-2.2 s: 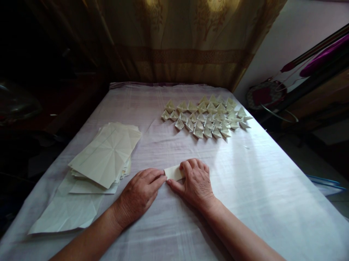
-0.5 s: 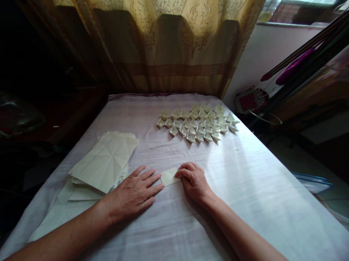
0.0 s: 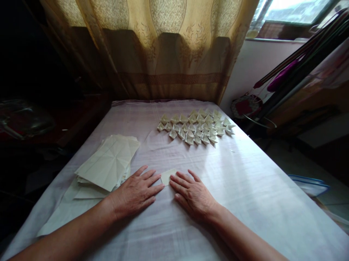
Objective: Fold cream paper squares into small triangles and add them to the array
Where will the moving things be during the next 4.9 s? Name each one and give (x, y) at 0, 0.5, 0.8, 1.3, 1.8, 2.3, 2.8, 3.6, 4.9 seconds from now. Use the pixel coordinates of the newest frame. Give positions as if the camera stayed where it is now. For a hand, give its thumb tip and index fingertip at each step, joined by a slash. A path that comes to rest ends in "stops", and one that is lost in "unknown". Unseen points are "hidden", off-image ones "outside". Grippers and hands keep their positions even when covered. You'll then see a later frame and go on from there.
left hand: (158, 199)/(165, 188) (155, 192)/(160, 190) (160, 184)/(162, 177) (165, 182)/(167, 180) (169, 193)/(169, 191) (160, 198)/(166, 191) (160, 199)/(167, 191) (160, 199)/(168, 189) (163, 200)/(169, 189)
right hand: (175, 196)/(167, 183) (182, 192)/(174, 181) (181, 192)/(174, 181) (183, 183)/(179, 174) (177, 190)/(172, 188) (175, 192)/(173, 190) (175, 186)/(175, 189) (175, 180)/(176, 184) (174, 179)/(175, 182)

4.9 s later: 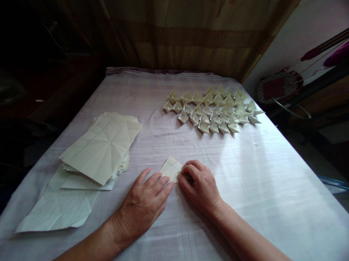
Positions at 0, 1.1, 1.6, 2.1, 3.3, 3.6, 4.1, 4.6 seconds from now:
small folded cream paper: (171, 170) (176, 170) (176, 171) (171, 164) (176, 165) stops
left hand: (167, 197)/(175, 186) (168, 193)/(176, 183) (165, 183)/(172, 178) (164, 170)/(163, 176) (170, 171)/(170, 169) (171, 171)/(174, 171) (172, 171)/(174, 171) (172, 172)/(168, 175)
right hand: (182, 173)/(182, 177) (190, 173)/(190, 177) (184, 184)/(178, 183) (178, 174)/(174, 171) (182, 174)/(180, 174) (181, 174)/(180, 174) (183, 176)/(180, 173) (184, 178)/(181, 174)

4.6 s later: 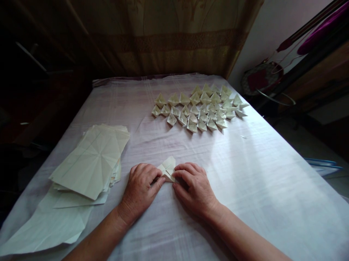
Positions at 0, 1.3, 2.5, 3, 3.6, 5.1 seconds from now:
left hand: (164, 177)/(161, 180) (163, 173)/(160, 178) (164, 174)/(162, 177) (156, 174)/(155, 177) (163, 180)/(169, 177) (160, 193)/(171, 186)
right hand: (176, 181)/(173, 178) (174, 177)/(174, 180) (171, 177)/(168, 174) (171, 178)/(168, 173) (178, 171)/(168, 165) (174, 174)/(175, 176)

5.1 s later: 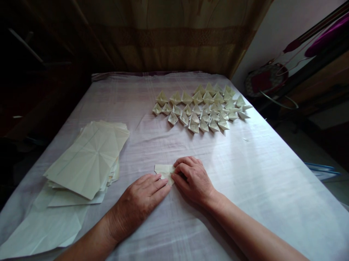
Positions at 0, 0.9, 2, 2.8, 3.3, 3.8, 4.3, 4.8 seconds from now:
left hand: (159, 195)/(170, 188) (163, 195)/(172, 189) (165, 194)/(172, 189) (162, 193)/(170, 193) (158, 194)/(168, 192) (159, 194)/(170, 193) (158, 195)/(169, 191) (146, 184)/(161, 177)

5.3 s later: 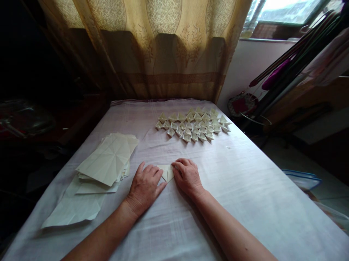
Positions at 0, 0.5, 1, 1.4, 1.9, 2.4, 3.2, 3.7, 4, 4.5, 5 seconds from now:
small folded cream paper: (166, 173) (170, 169) (171, 167) (168, 169) (165, 174) (162, 177) (160, 177) stops
left hand: (164, 181)/(163, 174) (164, 174)/(166, 170) (168, 174)/(169, 165) (169, 180)/(168, 171) (155, 180)/(163, 175) (150, 179)/(158, 177) (149, 177)/(157, 176) (150, 177)/(157, 176) (149, 177)/(157, 176) (154, 182)/(156, 179) (153, 175)/(152, 178)
right hand: (175, 168)/(171, 165) (178, 170)/(176, 172) (179, 172)/(171, 167) (168, 175)/(166, 176) (172, 173)/(170, 172) (175, 177)/(168, 174) (171, 181)/(165, 177) (170, 180)/(165, 179) (169, 180)/(164, 178) (166, 179)/(165, 182) (167, 176)/(166, 177)

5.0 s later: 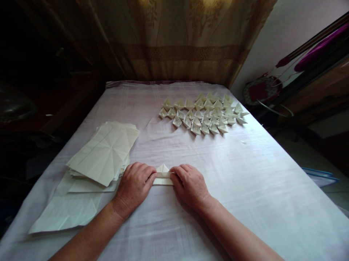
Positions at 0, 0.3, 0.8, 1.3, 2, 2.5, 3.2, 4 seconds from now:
small folded cream paper: (163, 175) (163, 174) (161, 173) (162, 175) (168, 175) (169, 168) (168, 172) (168, 174)
left hand: (156, 173)/(155, 176) (155, 171)/(155, 173) (153, 172)/(154, 173) (150, 172)/(153, 171) (161, 172)/(162, 168) (167, 167)/(165, 169) (159, 175)/(164, 176) (158, 179)/(157, 182)
right hand: (173, 174)/(171, 175) (174, 171)/(172, 176) (163, 172)/(170, 174) (173, 171)/(176, 173) (177, 169)/(176, 172) (175, 173)/(176, 159) (175, 172)/(173, 175) (179, 173)/(180, 177)

